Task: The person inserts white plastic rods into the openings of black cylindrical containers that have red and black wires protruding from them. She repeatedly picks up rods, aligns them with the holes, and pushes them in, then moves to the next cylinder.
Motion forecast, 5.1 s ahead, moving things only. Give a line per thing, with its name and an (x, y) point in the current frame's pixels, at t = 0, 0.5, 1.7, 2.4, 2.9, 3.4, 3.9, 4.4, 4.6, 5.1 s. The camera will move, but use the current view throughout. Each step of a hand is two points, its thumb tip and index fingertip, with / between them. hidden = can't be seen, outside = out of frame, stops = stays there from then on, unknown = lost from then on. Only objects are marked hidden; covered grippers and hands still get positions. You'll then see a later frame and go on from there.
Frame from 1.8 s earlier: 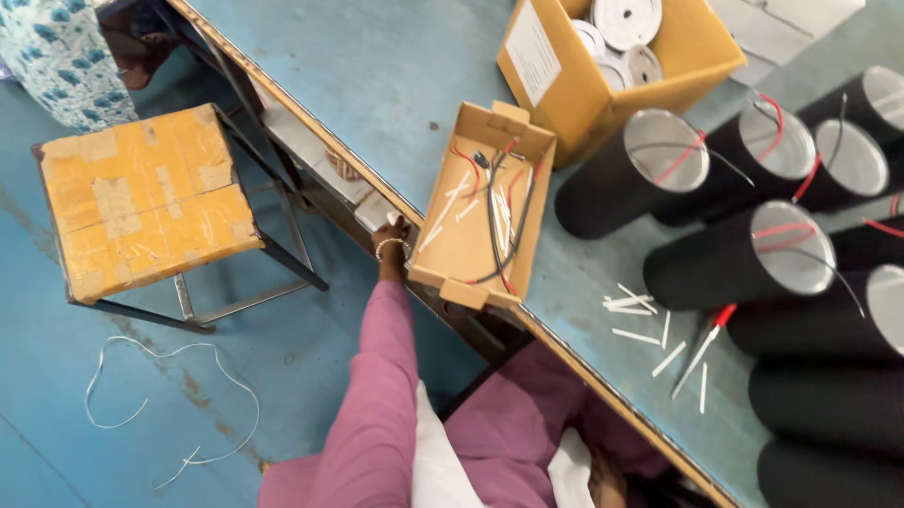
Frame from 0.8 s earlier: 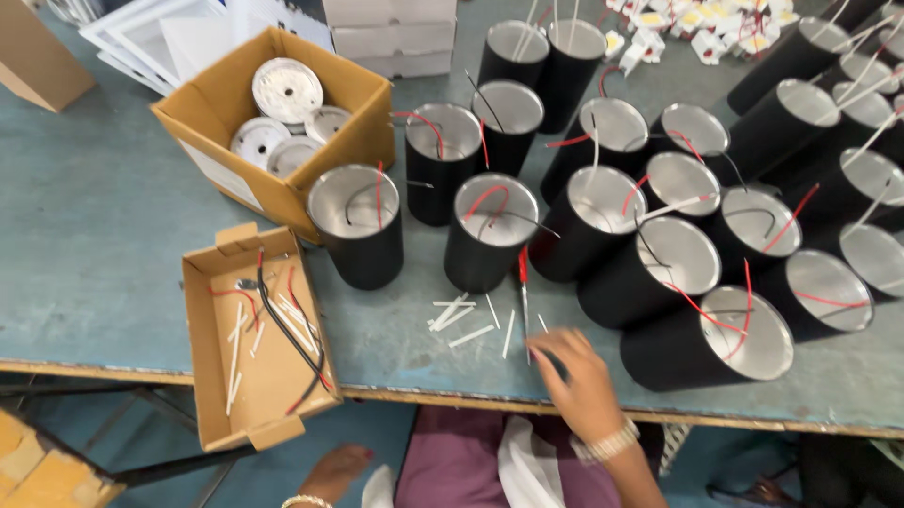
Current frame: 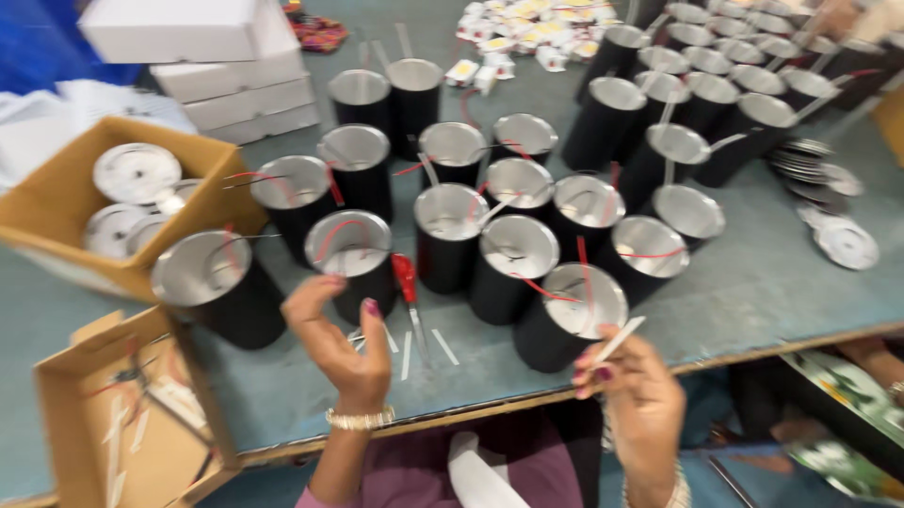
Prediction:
white plastic rod: (619, 340) (652, 318) (642, 229) (645, 230) (642, 235) (626, 250) (622, 248) hidden hidden hidden
left hand: (374, 297)/(333, 278) (592, 297)/(595, 282) (600, 273)/(604, 272) (604, 275)/(603, 276) (605, 274)/(602, 277) (597, 289)/(590, 274) (569, 304)/(568, 299) (568, 307)/(554, 297) (495, 313)/(491, 301) (407, 370)/(395, 371)
right hand: (600, 363)/(600, 332) (644, 331)/(640, 318) (636, 247)/(638, 232) (634, 248)/(631, 237) (629, 253)/(627, 243) (618, 265)/(609, 255) (615, 268)/(607, 261) (565, 311)/(562, 304) (566, 307)/(564, 299) (503, 375)/(500, 362)

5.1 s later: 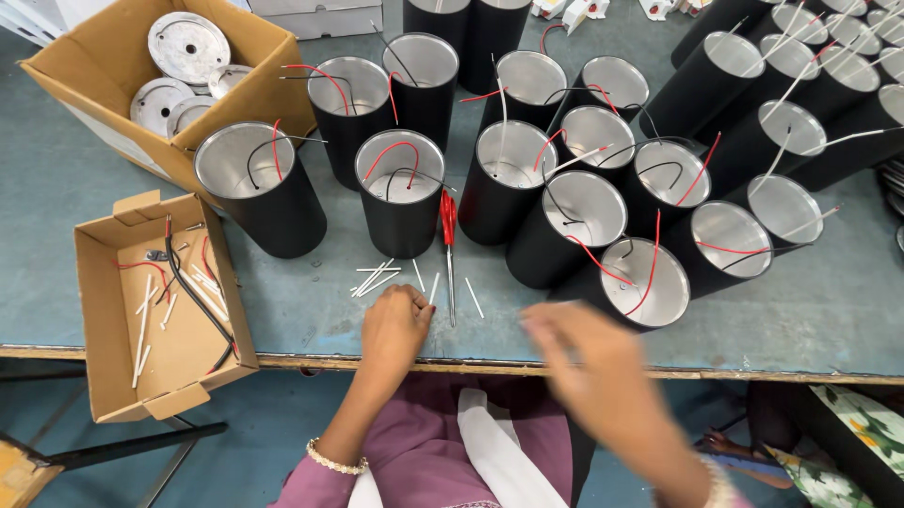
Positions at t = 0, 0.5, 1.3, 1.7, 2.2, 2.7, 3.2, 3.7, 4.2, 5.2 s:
white plastic rod: (434, 289) (473, 262) (670, 228) (696, 218) (701, 217) (699, 216) (664, 202) (615, 220) (703, 268) (677, 257)
white plastic rod: (473, 296) (478, 306) (720, 210) (751, 196) (757, 190) (720, 202) (654, 240) (638, 240) stops
left hand: (432, 308)/(419, 307) (438, 289)/(443, 279) (643, 230)/(640, 221) (660, 229)/(660, 224) (661, 228)/(663, 225) (662, 229)/(663, 221) (629, 215)/(625, 209) (566, 253)/(569, 239) (632, 304)/(641, 288) (630, 279)/(632, 266)
right hand: (537, 331)/(536, 316) (488, 321)/(497, 317) (701, 217)/(692, 205) (723, 201)/(720, 191) (728, 198)/(726, 188) (698, 213)/(692, 203) (648, 248)/(638, 240) (561, 411)/(567, 428) (600, 438)/(596, 444) (638, 278)/(649, 275)

